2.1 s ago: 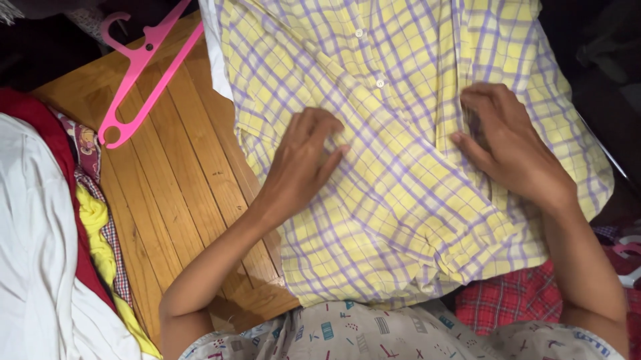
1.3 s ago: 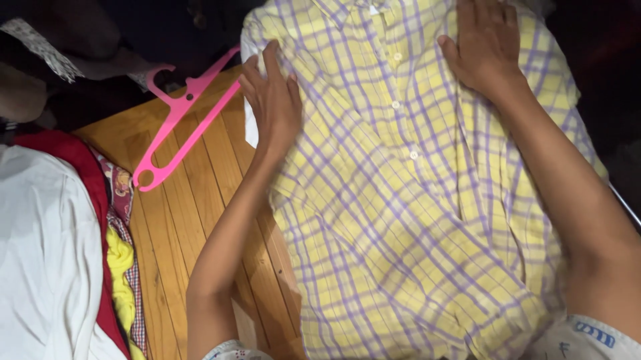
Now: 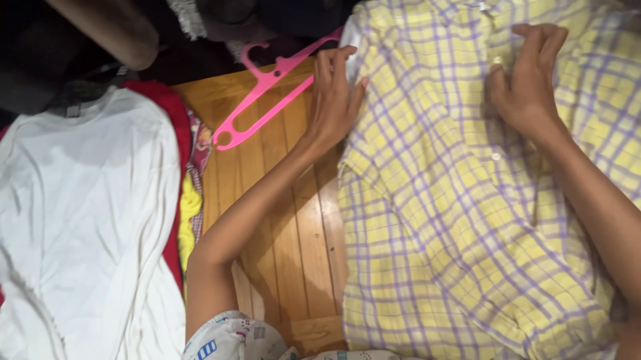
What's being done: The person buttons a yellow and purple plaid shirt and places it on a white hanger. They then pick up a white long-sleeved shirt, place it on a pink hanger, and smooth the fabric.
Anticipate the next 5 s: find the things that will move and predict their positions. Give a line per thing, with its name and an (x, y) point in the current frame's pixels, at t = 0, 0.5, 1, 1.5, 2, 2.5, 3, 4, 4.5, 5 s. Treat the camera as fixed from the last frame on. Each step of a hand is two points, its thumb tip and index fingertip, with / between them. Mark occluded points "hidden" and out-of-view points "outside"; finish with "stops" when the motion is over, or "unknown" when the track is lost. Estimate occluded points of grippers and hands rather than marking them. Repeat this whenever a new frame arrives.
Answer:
white long-sleeved shirt: (88, 225) (88, 225) (88, 225) (88, 225) (118, 246) (99, 249) (89, 258) (97, 258) (104, 258) (106, 245)
left hand: (363, 77)/(354, 51) (232, 148)/(217, 127) (128, 214)/(104, 199) (49, 244)/(12, 242) (15, 253)/outside outside (18, 271)/outside (13, 271)/outside (56, 260)/(12, 257) (50, 263)/(19, 254)
right hand: (503, 67)/(512, 34) (336, 137)/(330, 107) (220, 192)/(205, 166) (186, 175)/(182, 144) (177, 176)/(185, 170) (178, 172)/(178, 161) (141, 174)/(147, 179) (133, 180)/(140, 190) (135, 263)/(155, 238) (147, 194)/(161, 197)

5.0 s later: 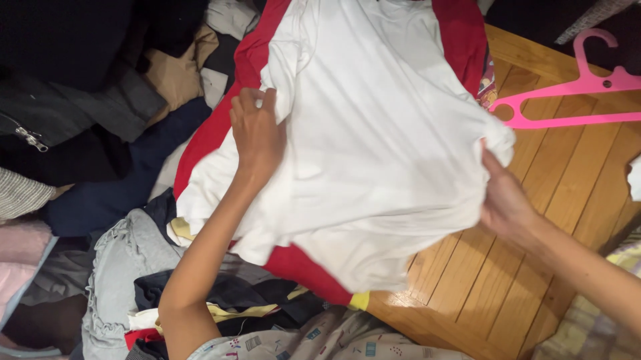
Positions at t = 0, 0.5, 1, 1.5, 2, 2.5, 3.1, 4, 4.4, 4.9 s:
white long-sleeved shirt: (361, 145) (421, 166) (490, 186) (563, 217) outside (609, 215) (609, 214) (592, 206) (587, 198) (506, 185)
left hand: (284, 119)/(273, 95) (322, 139)/(322, 107) (344, 144)/(347, 131) (411, 161)/(417, 141) (524, 179)/(546, 169) (480, 136)/(478, 127) (503, 221)/(507, 174) (481, 143)/(508, 130) (434, 132)/(455, 90) (497, 296)/(502, 285)
right hand: (478, 138)/(447, 140) (559, 155)/(528, 151) (626, 198)/(604, 188) outside outside outside (599, 234)/outside (637, 245)/(604, 221) (603, 234)/(602, 206) (539, 310)/(535, 291)

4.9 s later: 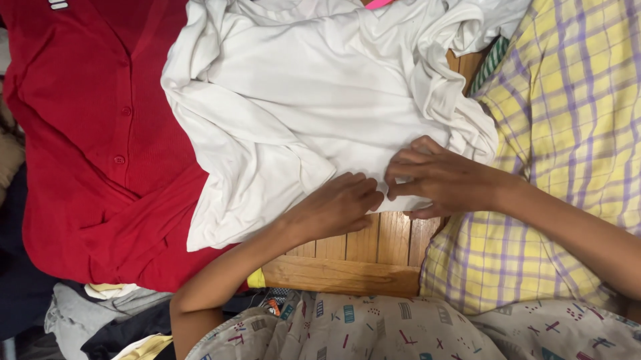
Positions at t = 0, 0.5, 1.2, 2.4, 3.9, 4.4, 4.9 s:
pink plastic hanger: (379, 4) (379, 4) (379, 4) (379, 4) hidden hidden outside
left hand: (370, 218)/(370, 207) (370, 216)/(373, 202) (344, 187)/(358, 168) (311, 161)/(321, 141) (319, 154)/(313, 126) (317, 150)/(311, 127) (321, 148)/(305, 127)
right hand: (409, 215)/(400, 198) (399, 211)/(400, 198) (412, 174)/(408, 174) (481, 90)/(481, 97) unknown

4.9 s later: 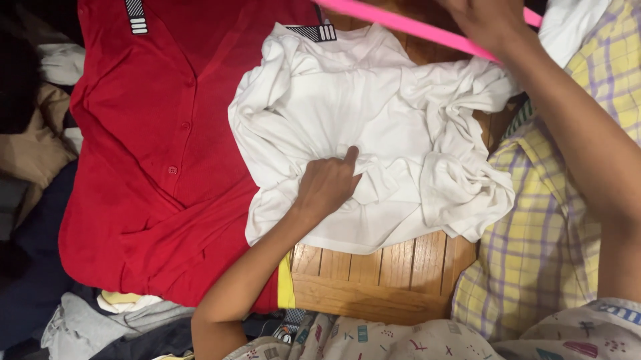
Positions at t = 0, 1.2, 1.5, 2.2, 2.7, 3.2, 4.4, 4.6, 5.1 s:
pink plastic hanger: (431, 25) (464, 197) (462, 230) (412, 206) (421, 195) (423, 194) (414, 173) stops
left hand: (362, 176)/(348, 155) (336, 143)/(341, 144) (336, 93)/(358, 93) (343, 105)/(381, 105) (359, 198)/(376, 170) (368, 192)/(381, 183) (376, 206)/(377, 167) (346, 188)/(357, 173) (352, 192)/(365, 189)
right hand: (415, 3)/(451, 3) (445, 200)/(452, 177) (467, 223)/(436, 211) (428, 192)/(424, 178) (437, 189)/(456, 159) (439, 187)/(452, 156) (464, 163)/(457, 137) (464, 163)/(458, 139) (472, 163)/(461, 136)

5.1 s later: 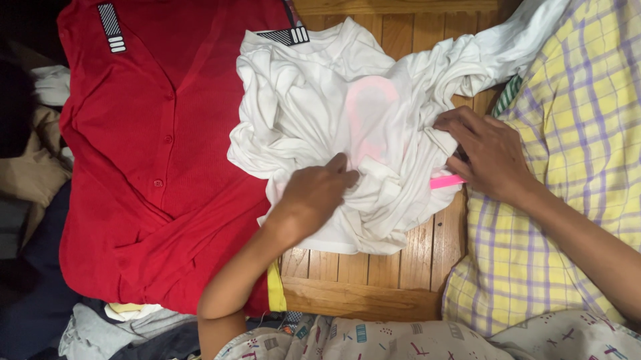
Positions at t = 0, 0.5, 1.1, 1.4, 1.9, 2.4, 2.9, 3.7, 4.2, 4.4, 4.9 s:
white long-sleeved shirt: (346, 135) (343, 135) (341, 129) (339, 131) (340, 130) (346, 142) (347, 144) (392, 134) (388, 131) (386, 128) (376, 128)
pink plastic hanger: (386, 170) (384, 169) (383, 170) (384, 170) (383, 170) (388, 166) (397, 149) (455, 119) (441, 118) (439, 117) (440, 103)
left hand: (332, 192)/(345, 188) (145, 132)/(121, 131) (392, 143)/(369, 128) (390, 137)/(382, 136) (426, 186)/(418, 188) (439, 242)/(428, 248) (430, 211)/(419, 220) (298, 96)/(314, 77) (290, 121)/(287, 136) (276, 116)/(277, 136) (199, 111)/(211, 128)
right hand: (453, 154)/(439, 128) (453, 153)/(440, 130) (434, 161)/(433, 138) (427, 159)/(429, 140) (430, 159)/(433, 145) (443, 153)/(451, 131) (439, 164)/(443, 125) (507, 143)/(535, 105) (498, 148)/(511, 105) (504, 148)/(511, 107) (504, 140)/(516, 97)

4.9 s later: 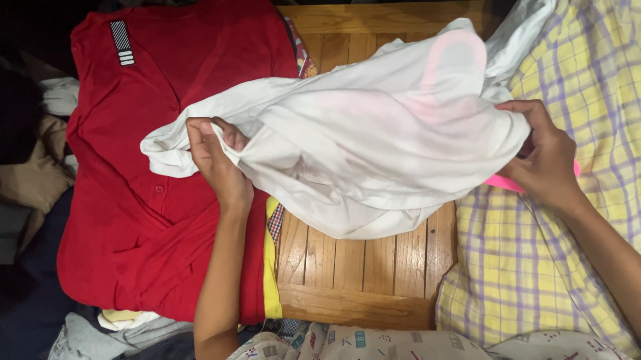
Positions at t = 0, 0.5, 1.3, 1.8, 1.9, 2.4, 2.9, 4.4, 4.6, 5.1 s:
white long-sleeved shirt: (371, 140) (370, 136) (369, 141) (369, 146) (369, 151) (353, 158) (350, 166) (343, 160) (348, 165) (350, 157)
pink plastic hanger: (431, 118) (429, 115) (424, 127) (422, 130) (421, 130) (378, 144) (370, 155) (388, 126) (390, 121) (396, 115)
left hand: (204, 122)/(215, 138) (333, 195)/(337, 196) (290, 142)/(283, 164) (354, 209)/(333, 222) (355, 234)/(337, 247) (341, 168)/(325, 175) (402, 106)/(382, 93) (407, 191)/(399, 186) (313, 132)/(304, 125) (202, 103)/(216, 111)
right hand: (492, 153)/(501, 113) (490, 151)/(503, 112) (487, 159)/(493, 120) (485, 162)/(491, 120) (487, 162)/(490, 120) (433, 162)/(435, 127) (415, 172)/(419, 137) (438, 152)/(446, 115) (440, 144)/(450, 112) (437, 139)/(457, 109)

